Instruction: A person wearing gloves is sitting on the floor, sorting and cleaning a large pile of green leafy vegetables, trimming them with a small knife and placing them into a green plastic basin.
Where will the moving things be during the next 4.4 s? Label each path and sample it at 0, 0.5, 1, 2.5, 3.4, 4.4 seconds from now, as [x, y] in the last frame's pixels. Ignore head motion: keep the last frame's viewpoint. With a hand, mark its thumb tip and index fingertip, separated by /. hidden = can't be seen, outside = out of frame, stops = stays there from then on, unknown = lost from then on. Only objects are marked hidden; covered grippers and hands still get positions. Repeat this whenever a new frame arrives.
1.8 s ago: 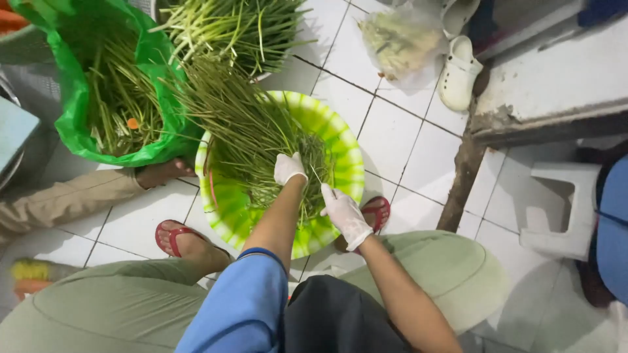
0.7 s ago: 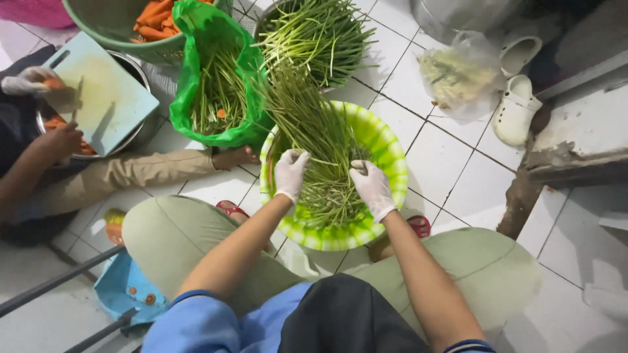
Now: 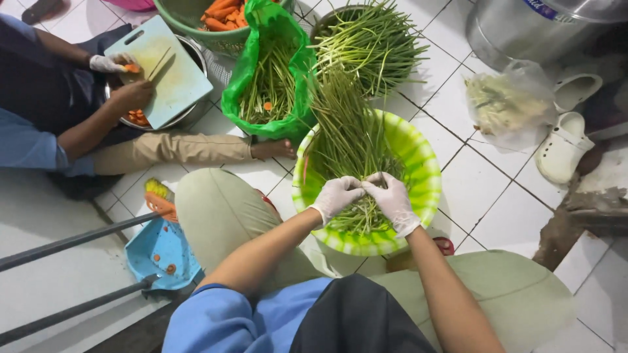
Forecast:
small knife with pink handle: [388, 177] [379, 178] [386, 171] hidden [404, 191] [431, 171]
thin green vegetable stalk: [357, 184] [359, 182] [357, 171] [340, 157] [328, 153] [369, 182]
left hand: [364, 196]/[363, 191] [367, 197]/[363, 191] [364, 177]/[362, 173] [356, 163]/[350, 169] [329, 148]/[326, 147] [364, 199]/[369, 192]
right hand: [361, 186]/[365, 182] [363, 185]/[369, 183] [368, 180]/[371, 180] [363, 193]/[369, 185] [386, 199]/[392, 197] [441, 158]/[434, 142]

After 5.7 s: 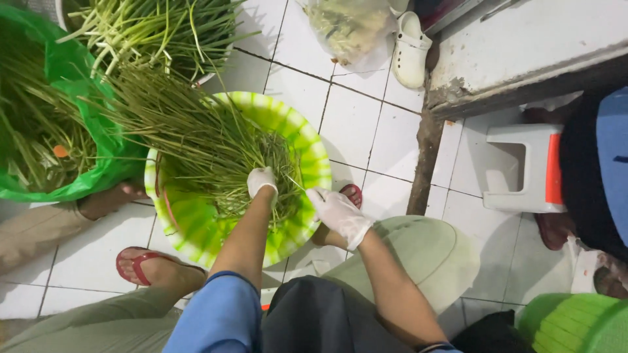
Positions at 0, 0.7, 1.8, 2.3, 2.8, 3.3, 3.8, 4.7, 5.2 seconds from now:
small knife with pink handle: hidden [292, 213] [285, 188] [283, 196] [281, 199] [279, 203] [276, 206] [289, 190] [285, 227]
thin green vegetable stalk: [264, 165] [244, 206] [168, 205] [128, 215] [172, 208] [170, 210] [98, 218] [234, 187] [251, 206]
left hand: [271, 167]/[268, 173] [269, 245]/[267, 235] [186, 204]/[182, 193] [154, 212]/[153, 197] [185, 210]/[184, 198] [185, 202]/[190, 193] [123, 205]/[120, 200] [243, 231]/[252, 222] [240, 229]/[244, 216]
right hand: [302, 193]/[307, 197] [267, 221]/[266, 218] [260, 201]/[270, 198] [267, 214]/[278, 194] [237, 246]/[233, 226] [245, 239]/[253, 232] [262, 225]/[272, 220] [288, 178]/[279, 163] [273, 216]/[262, 193]

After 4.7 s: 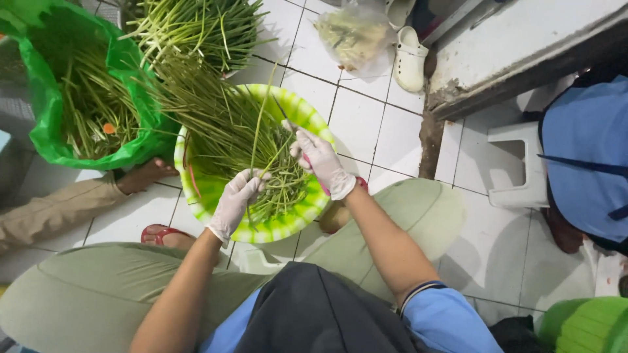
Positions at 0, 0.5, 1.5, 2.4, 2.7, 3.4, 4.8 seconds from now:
small knife with pink handle: [299, 145] [294, 177] hidden [309, 155] [284, 175] [326, 150] [320, 138]
thin green vegetable stalk: [255, 142] [267, 163] [212, 99] hidden hidden hidden hidden
left hand: [259, 180]/[267, 176] [256, 186]/[259, 178] [230, 102]/[221, 109] [238, 156]/[238, 163] [241, 173]/[241, 180] [277, 197]/[275, 180] [262, 146]/[255, 152]
right hand: [300, 131]/[293, 125] [285, 163]/[277, 149] [297, 171]/[304, 178] [295, 154]/[304, 157] [271, 189]/[271, 177] [313, 154]/[312, 154] [310, 140]/[311, 145]

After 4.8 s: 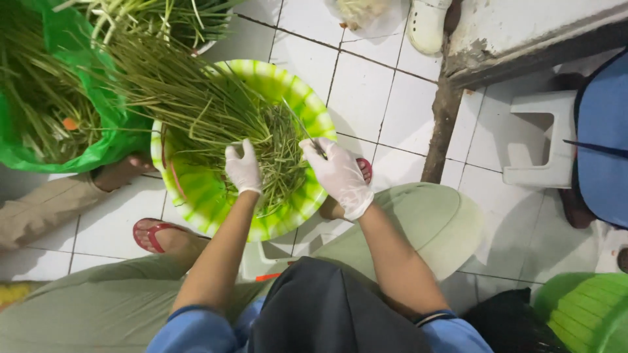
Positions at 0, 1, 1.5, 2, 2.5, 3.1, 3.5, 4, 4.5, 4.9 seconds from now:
small knife with pink handle: [314, 143] [298, 174] [288, 191] [276, 196] [278, 195] [298, 199] [289, 188] [299, 153] [297, 159] [296, 164]
thin green vegetable stalk: [238, 147] [198, 192] [225, 169] [250, 189] [227, 183] [196, 187] [227, 165] [243, 183] [129, 34] hidden
left hand: [248, 140]/[241, 145] [182, 176]/[189, 166] [232, 191]/[239, 173] [243, 199]/[257, 197] [204, 182]/[205, 171] [172, 180]/[165, 167] [222, 193]/[229, 178] [249, 200]/[256, 191] [176, 61]/[143, 20] [234, 243]/[230, 229]
right hand: [301, 149]/[304, 151] [271, 211]/[269, 206] [287, 168]/[255, 174] [274, 183]/[259, 174] [283, 186]/[259, 175] [285, 167]/[284, 204] [282, 175]/[272, 158] [295, 157]/[293, 136] [297, 165]/[298, 166] [276, 189]/[312, 166]

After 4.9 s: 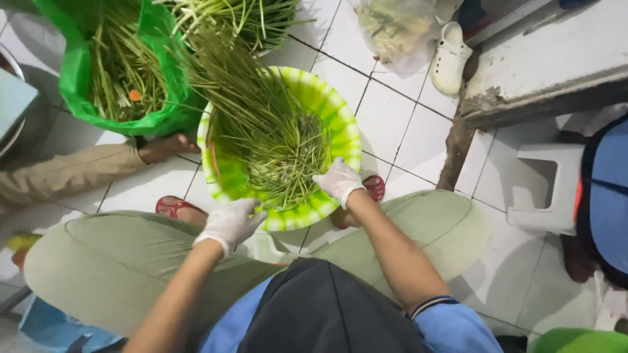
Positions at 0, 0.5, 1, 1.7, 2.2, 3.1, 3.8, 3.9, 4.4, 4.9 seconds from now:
small knife with pink handle: [332, 152] [329, 157] [331, 145] [321, 148] [305, 171] [334, 158] [332, 166] [334, 171] [342, 147] [350, 136]
thin green vegetable stalk: hidden hidden [284, 125] [251, 118] [277, 148] [318, 129] [270, 145] [266, 145] [281, 121] [299, 153]
left hand: [262, 214]/[259, 204] [288, 152]/[291, 149] [289, 129]/[285, 133] [284, 164]/[276, 161] [304, 166]/[294, 168] [303, 162]/[293, 163] [260, 131]/[258, 130] [254, 128]/[253, 128] [273, 160]/[271, 154] [276, 180]/[272, 172]
right hand: [307, 175]/[340, 163] [313, 155]/[332, 154] [327, 147]/[337, 156] [308, 159]/[315, 148] [303, 186]/[307, 174] [315, 155]/[322, 155] [316, 162]/[320, 166] [319, 166]/[323, 171] [352, 117]/[323, 141] [352, 123]/[346, 114]

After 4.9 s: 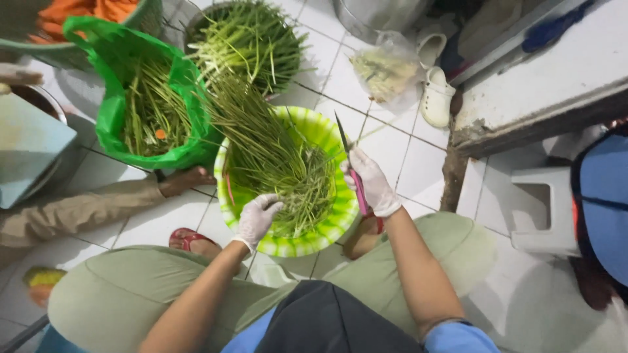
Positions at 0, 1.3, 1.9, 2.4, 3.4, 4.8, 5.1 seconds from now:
small knife with pink handle: [351, 164] [340, 209] [338, 204] [337, 206] [313, 185] [329, 180] [315, 190]
thin green vegetable stalk: [304, 181] [218, 133] hidden hidden hidden hidden hidden
thin green vegetable stalk: hidden hidden hidden [288, 157] [268, 184] [279, 176] [273, 180]
left hand: [282, 208]/[279, 200] [234, 149]/[228, 145] [288, 146]/[282, 151] [296, 160]/[291, 168] [280, 187]/[278, 193] [270, 173]/[273, 174] [266, 168]/[273, 172]
right hand: [353, 152]/[347, 144] [329, 188]/[330, 191] [324, 201]/[335, 210] [330, 197]/[337, 200] [299, 202]/[298, 198] [307, 186]/[309, 180] [297, 199]/[300, 199]

